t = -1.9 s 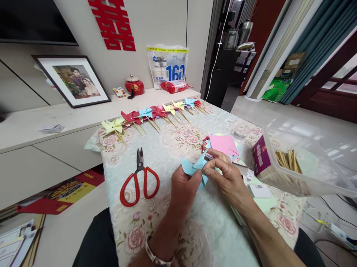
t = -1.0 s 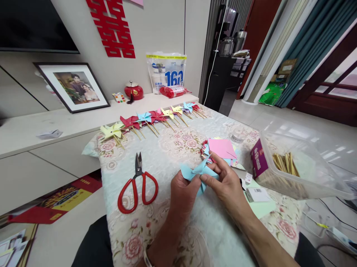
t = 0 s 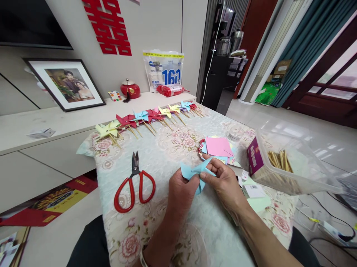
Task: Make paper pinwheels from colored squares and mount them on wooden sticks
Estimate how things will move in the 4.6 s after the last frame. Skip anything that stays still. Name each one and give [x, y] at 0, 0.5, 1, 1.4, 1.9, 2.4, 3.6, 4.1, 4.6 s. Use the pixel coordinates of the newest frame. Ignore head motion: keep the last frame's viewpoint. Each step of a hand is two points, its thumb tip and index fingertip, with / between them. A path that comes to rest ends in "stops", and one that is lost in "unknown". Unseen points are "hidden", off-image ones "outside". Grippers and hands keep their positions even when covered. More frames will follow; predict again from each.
right hand: [199, 171]/[201, 155] [198, 171]/[199, 162] [199, 172]/[199, 161] [200, 172]/[199, 162] [201, 172]/[199, 164] [201, 173]/[199, 164] [201, 172]/[200, 164] [201, 172]/[201, 169] [200, 173]/[200, 169]

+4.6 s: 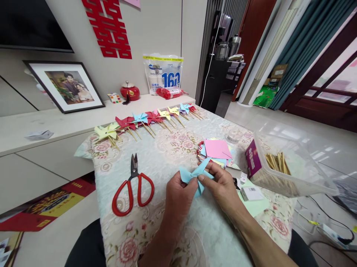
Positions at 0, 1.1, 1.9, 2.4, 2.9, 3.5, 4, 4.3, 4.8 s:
light blue paper pinwheel: [196, 175] [193, 174] [187, 171] [186, 171] [186, 172] [177, 169] [192, 175] [194, 176] [207, 176]
wooden stick: hidden hidden hidden hidden [278, 133] [189, 203] [185, 202] stops
left hand: [199, 177]/[198, 174] [200, 174]/[196, 169] [190, 170]/[187, 167] [190, 170]/[189, 168] [190, 170]/[190, 166] [180, 166]/[180, 166] [196, 174]/[192, 171] [199, 178]/[195, 173] [175, 165]/[186, 167]
right hand: [199, 175]/[198, 172] [199, 174]/[198, 165] [263, 146]/[262, 143] [272, 167]/[281, 173] [278, 146]/[290, 151] [189, 194]/[190, 194] [196, 175]/[198, 173] [196, 177]/[197, 177] [206, 175]/[202, 172]

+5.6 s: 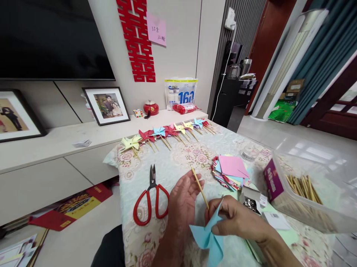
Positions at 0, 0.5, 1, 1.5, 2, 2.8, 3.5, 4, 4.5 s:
light blue paper pinwheel: [210, 234] [227, 211] [225, 205] [229, 203] [228, 203] [228, 204] [230, 204] stops
wooden stick: [203, 194] [200, 189] [214, 189] [219, 192] [218, 192] [219, 195] [220, 197] [202, 206] [201, 205]
left hand: [189, 177]/[191, 173] [206, 185]/[204, 179] [215, 194]/[217, 189] [218, 195]/[221, 193] [216, 196]/[220, 193] [214, 200]/[223, 194] [215, 202]/[222, 197] [214, 205]/[224, 198] [212, 207]/[223, 202]
right hand: [211, 234]/[211, 229] [229, 210]/[229, 208] [225, 197]/[223, 204] [225, 194]/[223, 197] [227, 193]/[223, 198] [230, 194]/[226, 201] [228, 196]/[223, 195] [229, 196]/[225, 201] [230, 196]/[225, 200]

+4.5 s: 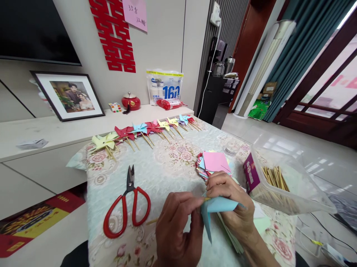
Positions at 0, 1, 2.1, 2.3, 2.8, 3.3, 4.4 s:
light blue paper pinwheel: [212, 207] [196, 185] [193, 181] [194, 180] [207, 186] [203, 185] [193, 182]
wooden stick: [180, 211] hidden [190, 227] [188, 223] [197, 196] [194, 198] [193, 223]
left hand: [194, 209]/[205, 203] [196, 194]/[195, 189] [199, 194]/[195, 184] [197, 192]/[194, 184] [195, 199]/[204, 189] [196, 196]/[198, 187] [199, 194]/[195, 179]
right hand: [212, 195]/[207, 201] [216, 184]/[212, 167] [209, 180]/[199, 174] [212, 177]/[207, 170] [210, 185]/[211, 185] [214, 182]/[212, 179] [198, 194]/[199, 185]

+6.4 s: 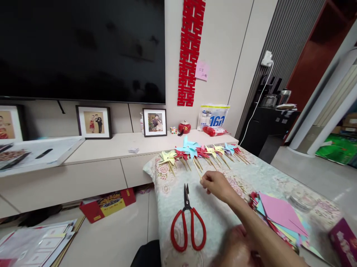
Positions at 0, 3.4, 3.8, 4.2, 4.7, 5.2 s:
light blue paper pinwheel: [189, 148] [178, 154] stops
wooden stick: [198, 170] [181, 169] stops

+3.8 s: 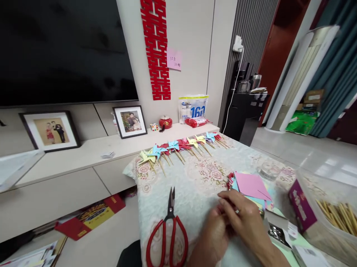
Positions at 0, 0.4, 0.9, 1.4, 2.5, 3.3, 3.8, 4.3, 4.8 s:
pink paper square: [252, 185] [252, 185] [252, 185] [252, 185] [249, 182] [251, 182] [212, 192] [226, 202] [226, 203]
left hand: [237, 209]/[239, 207] [237, 213]/[233, 205] [239, 212]/[236, 206] [239, 214]/[236, 207] [241, 214]/[238, 209] [231, 195]/[237, 199] [219, 195]/[212, 183] [231, 206]/[229, 195] [225, 204]/[224, 196]
right hand: [223, 199]/[218, 199] [269, 182]/[262, 178] [248, 194]/[243, 184] [247, 192]/[244, 186] [254, 188]/[250, 189] [266, 185]/[258, 182] [230, 201]/[225, 200] [234, 195]/[231, 184] [240, 190]/[234, 183]

